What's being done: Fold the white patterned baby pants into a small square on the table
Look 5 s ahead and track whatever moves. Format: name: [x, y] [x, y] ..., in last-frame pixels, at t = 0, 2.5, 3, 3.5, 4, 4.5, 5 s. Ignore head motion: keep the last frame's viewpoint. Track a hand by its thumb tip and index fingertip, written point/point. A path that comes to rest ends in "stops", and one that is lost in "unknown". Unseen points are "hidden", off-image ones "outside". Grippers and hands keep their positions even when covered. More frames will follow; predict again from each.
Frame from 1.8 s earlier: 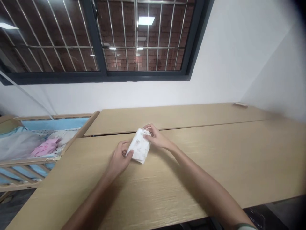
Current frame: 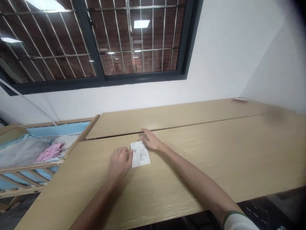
white patterned baby pants: [140, 154] outside [125, 218] [143, 181] [144, 170] [145, 170] [145, 166]
right hand: [141, 137]/[140, 130] outside [157, 147]/[156, 142] [156, 134]/[154, 134] [153, 133]/[152, 133] stops

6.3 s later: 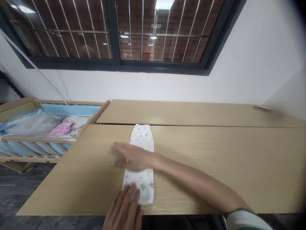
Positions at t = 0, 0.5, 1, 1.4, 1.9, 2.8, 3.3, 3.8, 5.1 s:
white patterned baby pants: [140, 164] [141, 165] [143, 161] [145, 162] [154, 176] [152, 151] [150, 148] [151, 150] [149, 138]
right hand: [117, 161]/[112, 148] [133, 154]/[127, 144] [138, 133]/[135, 125] [154, 198]/[147, 187] [174, 208]/[165, 212] [154, 135]/[155, 129] [139, 159]/[132, 150] [143, 138]/[138, 129] [156, 132]/[157, 133]

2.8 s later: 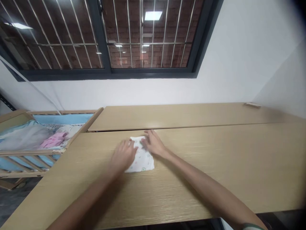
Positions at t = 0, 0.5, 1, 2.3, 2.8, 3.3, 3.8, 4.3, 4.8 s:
white patterned baby pants: [141, 155] [138, 152] [140, 154] [139, 143] [138, 140] [138, 143] [139, 142] [141, 146] [139, 148]
left hand: [136, 148]/[134, 144] [144, 182]/[138, 168] [137, 177]/[139, 171] [129, 138]/[128, 141] [140, 144]/[135, 132] [138, 151]/[133, 138] [136, 148]/[135, 139] [135, 149]/[132, 138] [146, 159]/[146, 152]
right hand: [143, 139]/[143, 133] [127, 164]/[120, 156] [132, 143]/[127, 135] [146, 135]/[147, 136] [139, 144]/[136, 134] [142, 147]/[140, 137] [147, 147]/[141, 138] [142, 136]/[143, 128] [135, 140]/[132, 133]

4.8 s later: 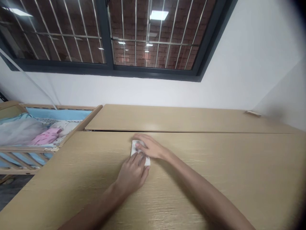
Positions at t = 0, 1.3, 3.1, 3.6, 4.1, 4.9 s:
white patterned baby pants: [140, 153] [141, 153] outside outside hidden [142, 189]
left hand: [147, 166]/[147, 158] [133, 152]/[128, 158] unknown
right hand: [136, 145]/[133, 136] [145, 140]/[144, 137] outside outside outside [157, 136]/[154, 135]

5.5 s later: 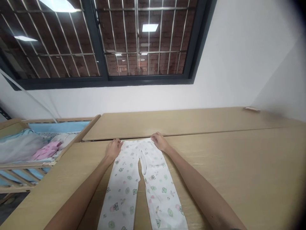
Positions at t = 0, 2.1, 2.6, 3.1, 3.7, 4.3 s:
right hand: [153, 137]/[151, 138] [157, 132]/[157, 132] [157, 132]/[157, 131] [157, 132]/[157, 132] [154, 137]/[153, 137] [151, 139]/[152, 139]

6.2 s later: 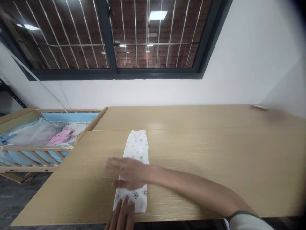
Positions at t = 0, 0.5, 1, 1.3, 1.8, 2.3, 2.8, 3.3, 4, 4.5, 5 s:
white patterned baby pants: [133, 171] [133, 171] [141, 159] [146, 150] [146, 150] [148, 154] [147, 137] stops
right hand: [113, 184]/[105, 166] [125, 171]/[118, 160] [137, 137]/[134, 130] [141, 131]/[137, 126] [151, 166]/[151, 164] [161, 177]/[157, 179] [155, 123]/[152, 126] [151, 124]/[151, 120] [142, 136]/[138, 131] [148, 135]/[146, 130] [158, 144]/[155, 144]

